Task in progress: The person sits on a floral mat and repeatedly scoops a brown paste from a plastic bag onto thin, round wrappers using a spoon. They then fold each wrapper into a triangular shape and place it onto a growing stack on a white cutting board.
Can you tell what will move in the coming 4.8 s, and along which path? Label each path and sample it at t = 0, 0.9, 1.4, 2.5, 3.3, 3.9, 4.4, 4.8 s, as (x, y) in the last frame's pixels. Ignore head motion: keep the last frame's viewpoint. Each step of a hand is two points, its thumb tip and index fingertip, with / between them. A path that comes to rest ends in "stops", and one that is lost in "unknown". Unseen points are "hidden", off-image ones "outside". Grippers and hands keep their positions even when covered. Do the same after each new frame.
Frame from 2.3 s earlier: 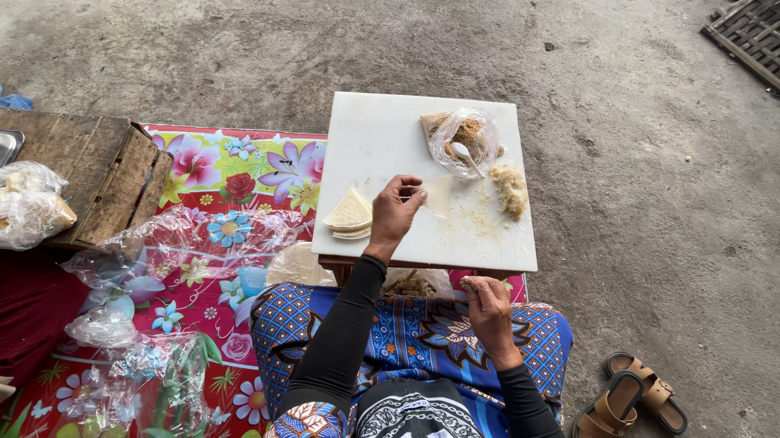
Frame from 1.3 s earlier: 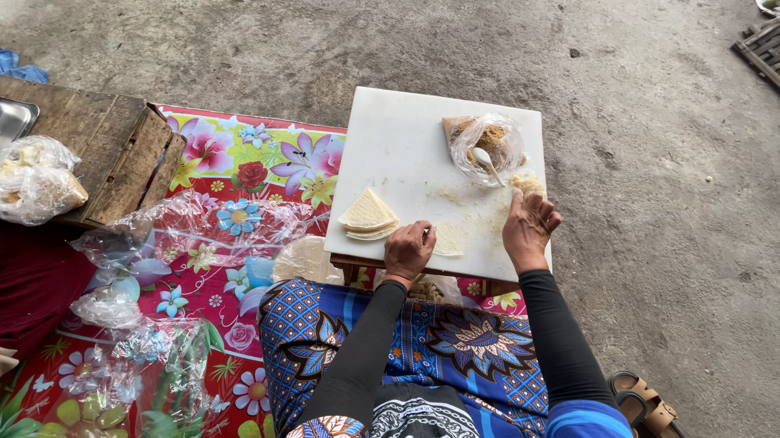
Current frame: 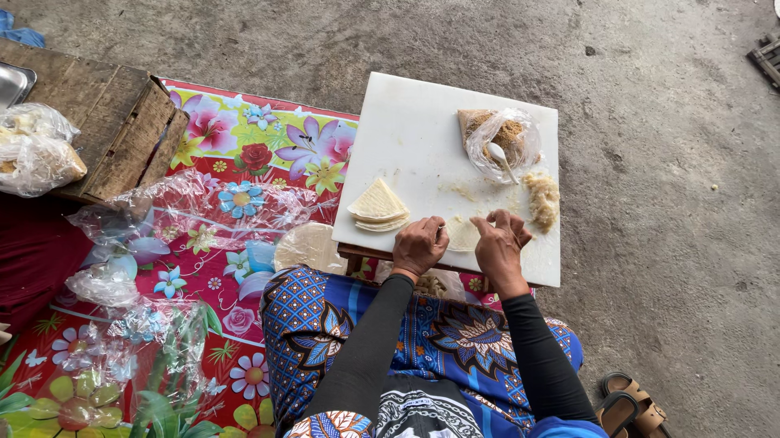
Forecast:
white plastic spoon: (502, 159) (502, 159) (502, 159) (509, 152) (513, 163) (473, 245) (470, 245) (524, 168)
right hand: (487, 236)/(472, 220) (474, 239)/(454, 214) (519, 231)/(504, 214) (524, 173)/(521, 174) (526, 175)/(523, 169) (499, 259)/(496, 252) (502, 269)/(491, 251) (533, 184)/(536, 180)

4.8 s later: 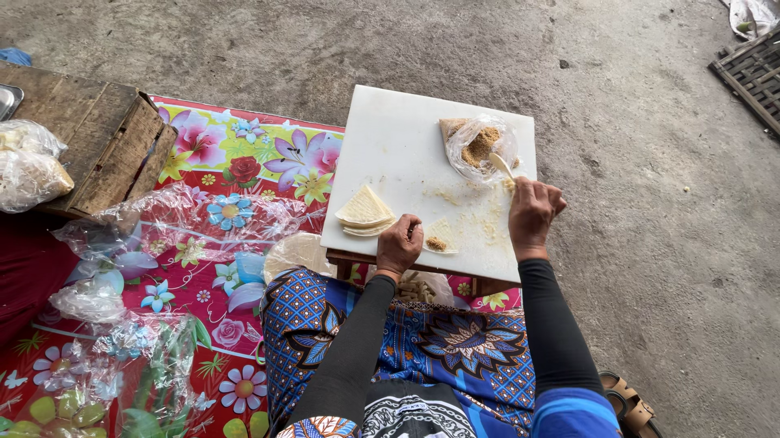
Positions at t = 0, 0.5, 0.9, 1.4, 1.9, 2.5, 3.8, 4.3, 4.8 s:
white plastic spoon: (503, 168) (485, 166) stops
thin triangular wrapper: (440, 238) (442, 236) (439, 237) (438, 233) (437, 231) (437, 229) (439, 222) stops
left hand: (417, 226)/(417, 221) (420, 230)/(423, 225) (427, 234)/(423, 228) (429, 234)/(427, 228) (426, 244)/(430, 236) (431, 241)/(432, 231) (433, 235)/(433, 225) (438, 227)/(431, 223) (438, 229)/(432, 225)
right hand: (513, 184)/(516, 180) (466, 256)/(468, 246) (454, 247)/(454, 239) (442, 246)/(441, 239) (439, 251)/(437, 241) (439, 247)/(439, 237) (441, 236)/(441, 230) (444, 232)/(446, 229) (447, 231)/(446, 227)

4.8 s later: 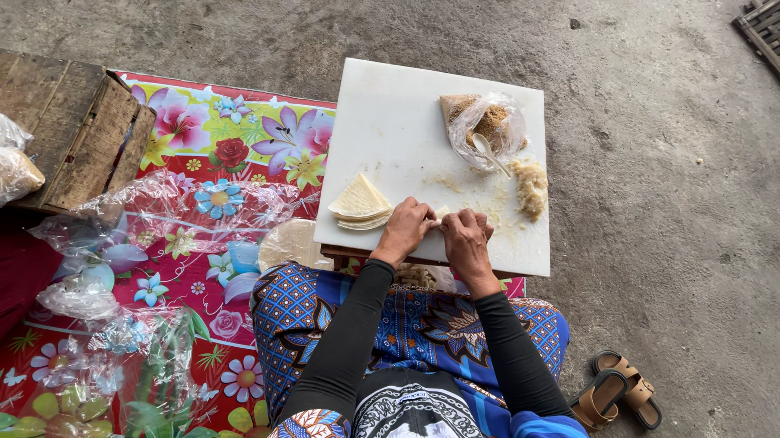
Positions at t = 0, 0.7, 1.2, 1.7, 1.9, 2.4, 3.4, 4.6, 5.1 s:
thin triangular wrapper: (438, 219) (441, 218) (440, 216) (438, 209) (441, 209) (442, 201) (453, 272) hidden hidden
thin triangular wrapper: hidden hidden hidden hidden hidden hidden (364, 202) (439, 213) (438, 206)
left hand: (435, 224)/(430, 218) (439, 215)/(433, 212) (438, 211)/(431, 210) (420, 208)/(417, 204) (423, 211)/(420, 205) (425, 212)/(422, 205) (351, 198)/(343, 195) (422, 210)/(419, 207) (419, 209)/(414, 201)
right hand: (445, 226)/(444, 222) (444, 226)/(446, 215) (448, 222)/(445, 214) (459, 224)/(449, 199) (471, 214)/(458, 188) (445, 206)/(449, 200) (453, 276)/(450, 266) (500, 209)/(503, 191) (509, 200)/(508, 182)

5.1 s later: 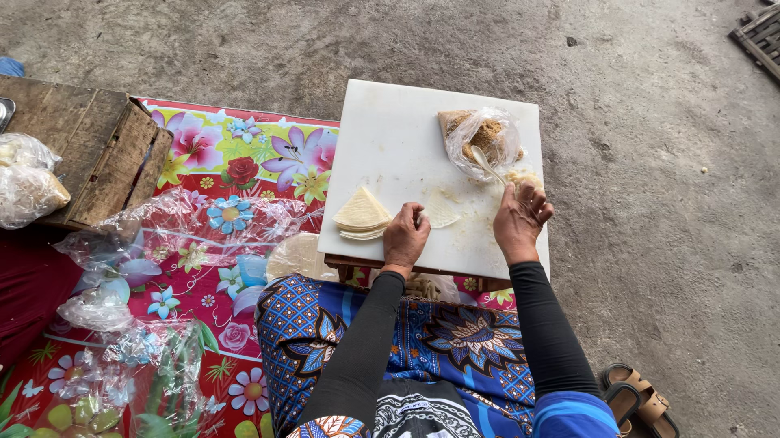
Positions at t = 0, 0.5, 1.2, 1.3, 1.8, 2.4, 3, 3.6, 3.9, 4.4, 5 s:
white plastic spoon: (486, 164) (486, 164) (486, 164) (486, 164) (486, 164) (486, 164) (484, 165) (482, 161) (496, 154) (455, 208) (439, 213)
left hand: (423, 216)/(418, 209) (424, 215)/(421, 211) (422, 214)/(418, 208) (421, 213)/(418, 208) (420, 214)/(416, 209) (417, 215)/(415, 209) (418, 217)/(414, 208) (419, 217)/(415, 208) (417, 216)/(412, 208) (405, 214)/(402, 206) (406, 213)/(403, 205)
right hand: (511, 206)/(510, 189) (519, 200)/(515, 180) (509, 220)/(492, 216) (490, 219)/(471, 212) (455, 213)/(441, 199) (440, 216)/(424, 198) (492, 182)/(498, 169) (492, 168)/(493, 166) (505, 162)/(506, 159) (473, 216)/(470, 212) (468, 220)/(454, 216)

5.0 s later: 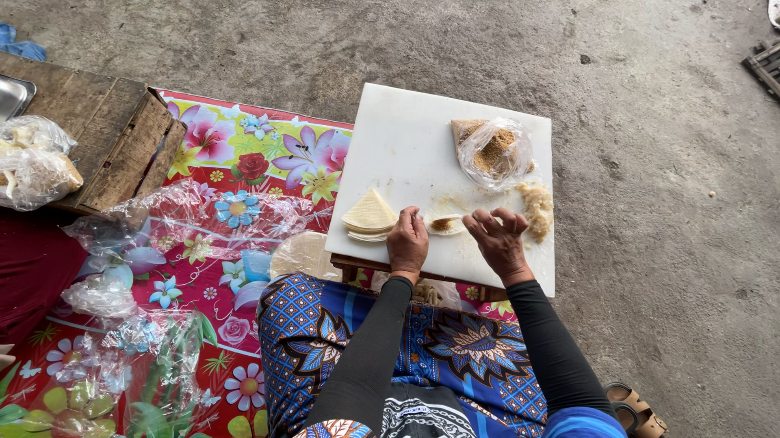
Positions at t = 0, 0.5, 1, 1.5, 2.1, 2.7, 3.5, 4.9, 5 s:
white plastic spoon: (451, 218) (516, 169) (509, 182) stops
thin triangular wrapper: (445, 221) (444, 222) (449, 222) (442, 222) (438, 220) (441, 216) (439, 210) stops
left hand: (417, 216)/(415, 208) (421, 216)/(419, 208) (425, 220)/(425, 210) (431, 223)/(428, 211) (434, 227)/(434, 220) (435, 226)/(433, 220) (433, 214)/(429, 210) (434, 208)/(429, 206) (433, 207)/(428, 206)
right hand: (478, 226)/(465, 221) (532, 173)/(528, 170) (476, 240)/(470, 230) (455, 226)/(453, 219) (444, 235)/(440, 227) (448, 232)/(444, 224) (446, 213)/(444, 211) (443, 212)/(444, 211) (444, 211)/(444, 202)

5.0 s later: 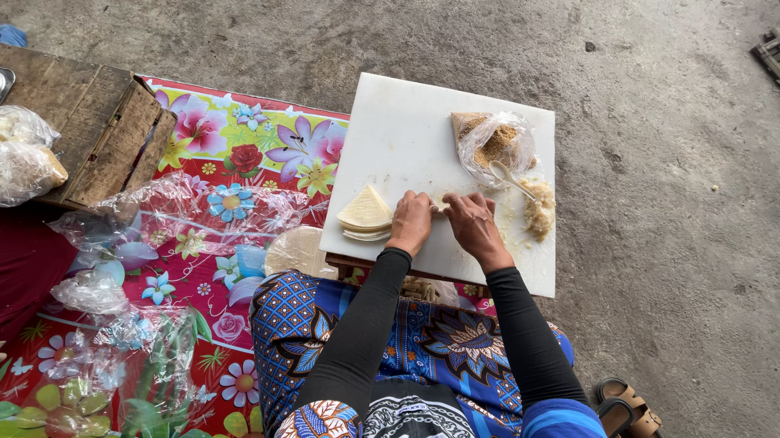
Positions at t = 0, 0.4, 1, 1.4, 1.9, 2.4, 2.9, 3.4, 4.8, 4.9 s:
thin triangular wrapper: (439, 204) (439, 207) (441, 207) (441, 212) (439, 216) (442, 211) (435, 247) (440, 285) (460, 306) (461, 305)
thin triangular wrapper: hidden hidden hidden hidden hidden hidden (364, 206) (366, 210) (333, 200) (359, 196)
left hand: (434, 206)/(429, 205) (435, 211)/(432, 206) (437, 214)/(432, 205) (437, 212)/(433, 207) (432, 207)/(425, 194) (424, 216)/(427, 201) (381, 217)/(371, 207) (344, 215)/(339, 208) (325, 191)/(318, 185) (356, 194)/(350, 187)
right hand: (445, 212)/(445, 202) (449, 209)/(445, 206) (450, 211)/(448, 199) (451, 214)/(450, 211) (458, 227)/(450, 201) (448, 217)/(450, 203) (441, 254)/(441, 247) (435, 295)/(437, 282) (458, 312)/(459, 303) (459, 311)/(460, 301)

